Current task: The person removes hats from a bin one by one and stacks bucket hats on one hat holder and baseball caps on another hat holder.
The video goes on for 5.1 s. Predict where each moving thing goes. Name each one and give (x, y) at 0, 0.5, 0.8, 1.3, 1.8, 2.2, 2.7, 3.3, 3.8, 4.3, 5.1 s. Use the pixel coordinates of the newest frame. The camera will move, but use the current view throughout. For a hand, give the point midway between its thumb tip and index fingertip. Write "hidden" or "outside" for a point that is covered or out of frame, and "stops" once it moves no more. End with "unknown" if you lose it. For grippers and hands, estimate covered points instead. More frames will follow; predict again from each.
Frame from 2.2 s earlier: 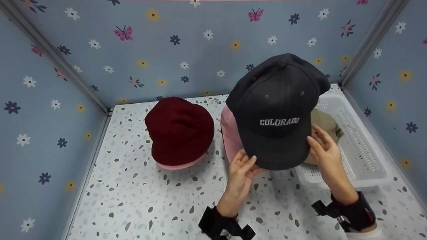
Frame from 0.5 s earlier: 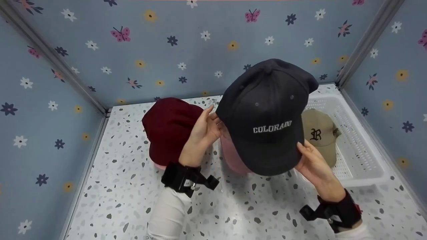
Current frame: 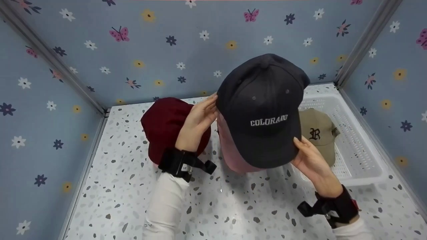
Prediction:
dark gray COLORADO baseball cap: (264, 111) (257, 101) (252, 102) (248, 107) (247, 116) (248, 119) (248, 122) (247, 124) stops
left hand: (212, 91) (208, 84) (205, 85) (205, 91) (207, 98) (209, 103) (213, 106) (213, 109) (212, 111) stops
right hand: (287, 131) (279, 123) (274, 123) (269, 127) (267, 136) (270, 136) (272, 141) (268, 144) (267, 146) (267, 147) (268, 105)

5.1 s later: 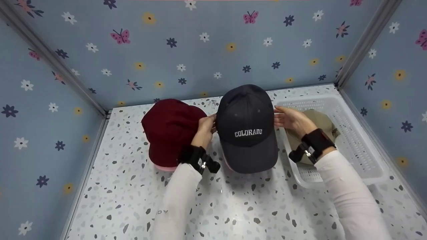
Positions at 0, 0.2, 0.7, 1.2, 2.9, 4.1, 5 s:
right hand: (267, 106) (266, 106) (265, 104) (263, 110) (263, 116) (266, 123) (268, 125)

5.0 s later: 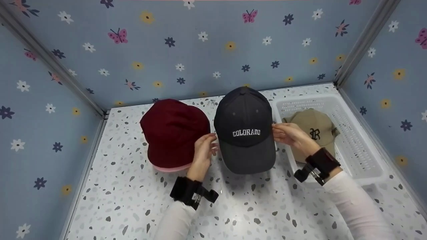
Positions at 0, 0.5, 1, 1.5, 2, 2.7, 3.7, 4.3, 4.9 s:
khaki baseball cap with black letter: (314, 131) (314, 131) (314, 131) (314, 131) (314, 131) (306, 137) (304, 135) (301, 135) (300, 136)
left hand: (211, 133) (220, 134) (263, 143) (294, 158) (289, 161) (295, 167) stops
right hand: (267, 125) (279, 120) (289, 115) (300, 109) (309, 108) (314, 110) (318, 120) (317, 116) (320, 116)

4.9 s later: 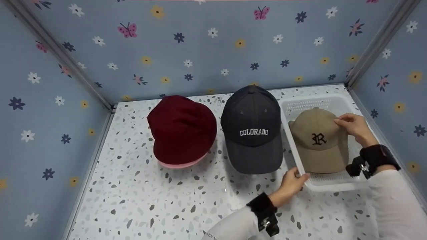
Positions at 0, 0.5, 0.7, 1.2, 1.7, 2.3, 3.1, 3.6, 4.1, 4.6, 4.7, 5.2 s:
khaki baseball cap with black letter: (319, 140) (320, 134) (322, 132) (326, 122) (330, 117) (325, 118) (309, 124) (299, 120) (284, 110) (271, 108) (269, 108) (263, 110)
left hand: (302, 170) (300, 168) (297, 166) (297, 161) (288, 152) (276, 143) (270, 144) (259, 141) (248, 137) (239, 136) (237, 137) (233, 137)
right hand: (330, 117) (335, 115) (339, 112) (352, 106) (363, 102) (364, 104) (352, 110) (346, 106) (337, 114) (303, 127) (298, 129) (285, 131)

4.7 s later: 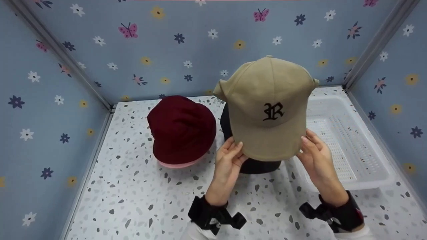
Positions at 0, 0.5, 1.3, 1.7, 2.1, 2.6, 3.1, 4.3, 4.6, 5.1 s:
khaki baseball cap with black letter: (268, 108) (263, 110) (260, 118) (259, 120) (261, 112) (261, 99) (258, 100) (255, 120) (254, 123) (253, 124)
left hand: (237, 137) (233, 137) (209, 111) (206, 93) (208, 78) (215, 68) (214, 73) (219, 96) (220, 101) (220, 104)
right hand: (297, 129) (284, 131) (285, 135) (285, 136) (287, 132) (285, 119) (280, 119) (278, 137) (277, 141) (275, 142)

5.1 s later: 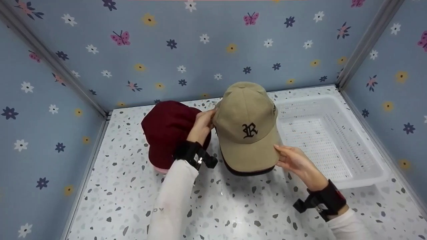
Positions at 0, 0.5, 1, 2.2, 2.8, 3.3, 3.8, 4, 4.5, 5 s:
left hand: (214, 108) (214, 107) (214, 104) (213, 110) (212, 117) (213, 126) (212, 124) (214, 124) stops
right hand: (269, 144) (275, 111) (266, 98) (266, 105) (266, 109) (269, 118) (268, 120) stops

